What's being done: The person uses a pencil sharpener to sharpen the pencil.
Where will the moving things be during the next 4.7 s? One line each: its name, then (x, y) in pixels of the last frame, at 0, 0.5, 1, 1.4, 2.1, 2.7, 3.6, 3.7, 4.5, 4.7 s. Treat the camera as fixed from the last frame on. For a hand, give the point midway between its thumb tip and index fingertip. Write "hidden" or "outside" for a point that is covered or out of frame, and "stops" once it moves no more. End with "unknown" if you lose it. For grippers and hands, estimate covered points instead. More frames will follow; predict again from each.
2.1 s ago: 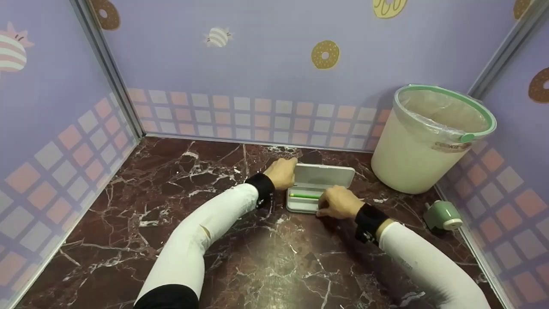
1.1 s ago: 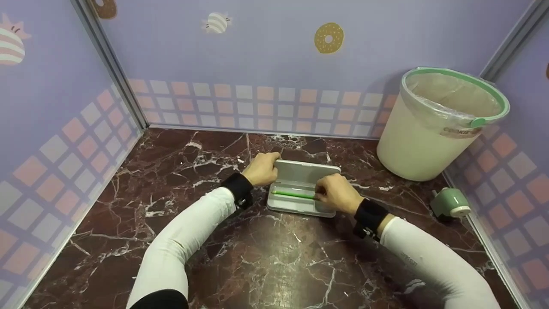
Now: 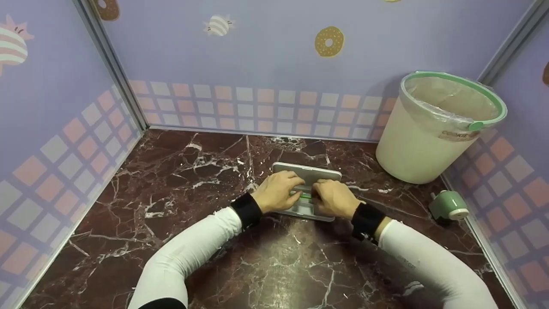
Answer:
green pencil: (305, 197) (309, 191) (305, 189) (293, 188) (288, 188) (286, 184) (287, 190) (287, 191) (295, 193) (296, 194)
green hand-crank pencil sharpener: (448, 207) (448, 207) (448, 207) (448, 207) (445, 209) (441, 209) (397, 202) (389, 202) (368, 209) (368, 210)
left hand: (299, 186) (298, 185) (293, 185) (289, 185) (286, 184) (280, 181) (282, 181) (282, 182) (288, 185) (289, 187)
right hand: (314, 196) (313, 188) (320, 186) (360, 176) (426, 184) (426, 195) (384, 195) (377, 195) (357, 198) (354, 195)

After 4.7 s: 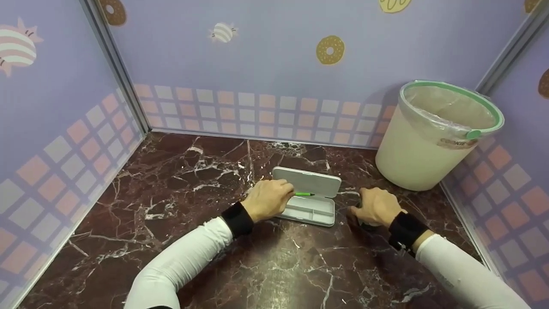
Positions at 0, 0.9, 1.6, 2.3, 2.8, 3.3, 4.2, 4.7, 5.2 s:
green pencil: (297, 194) (297, 193) (297, 194) (306, 202) (313, 203) (322, 204) (338, 207) (345, 207) (346, 206)
left hand: (289, 191) (288, 191) (289, 192) (298, 199) (305, 203) (314, 204) (327, 206) (336, 205) (333, 204)
right hand: (353, 201) (363, 216) (362, 206) (356, 209) (353, 208) (352, 210) stops

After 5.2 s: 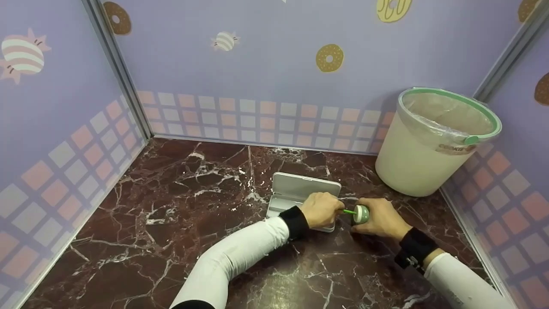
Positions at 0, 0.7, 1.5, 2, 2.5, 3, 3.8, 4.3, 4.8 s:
green pencil: (347, 211) (347, 212) (347, 212) (347, 211) (349, 212) (350, 212) (321, 206) stops
green hand-crank pencil sharpener: (362, 215) (361, 215) (361, 215) (361, 214) (361, 214) (360, 214) (376, 216) (379, 221) (378, 221)
left hand: (334, 209) (334, 210) (335, 209) (336, 209) (338, 209) (339, 210) (372, 203) (371, 217) (367, 221)
right hand: (352, 218) (352, 218) (351, 217) (351, 216) (351, 218) (351, 217) (364, 213) (379, 232) (382, 237)

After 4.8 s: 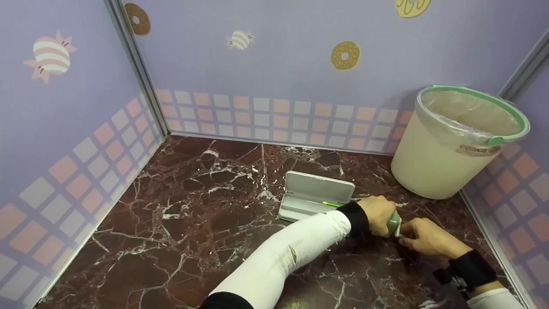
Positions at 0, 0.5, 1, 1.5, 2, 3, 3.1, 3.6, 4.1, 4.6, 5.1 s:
right hand: (397, 240) (406, 230) (401, 207) (394, 227) (394, 236) (404, 228) (406, 226) (400, 212) (396, 211) (398, 217) (394, 222)

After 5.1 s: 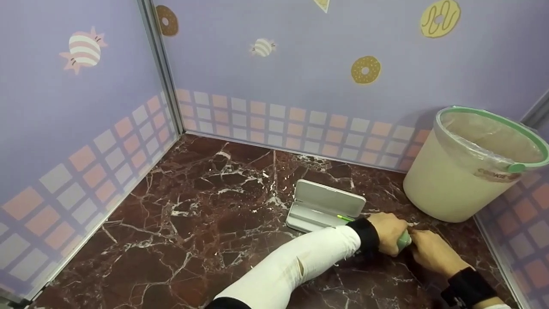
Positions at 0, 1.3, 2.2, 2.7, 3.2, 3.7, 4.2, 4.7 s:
right hand: (404, 241) (409, 260) (414, 242) (416, 226) (414, 243) (408, 252) (405, 255) (413, 247)

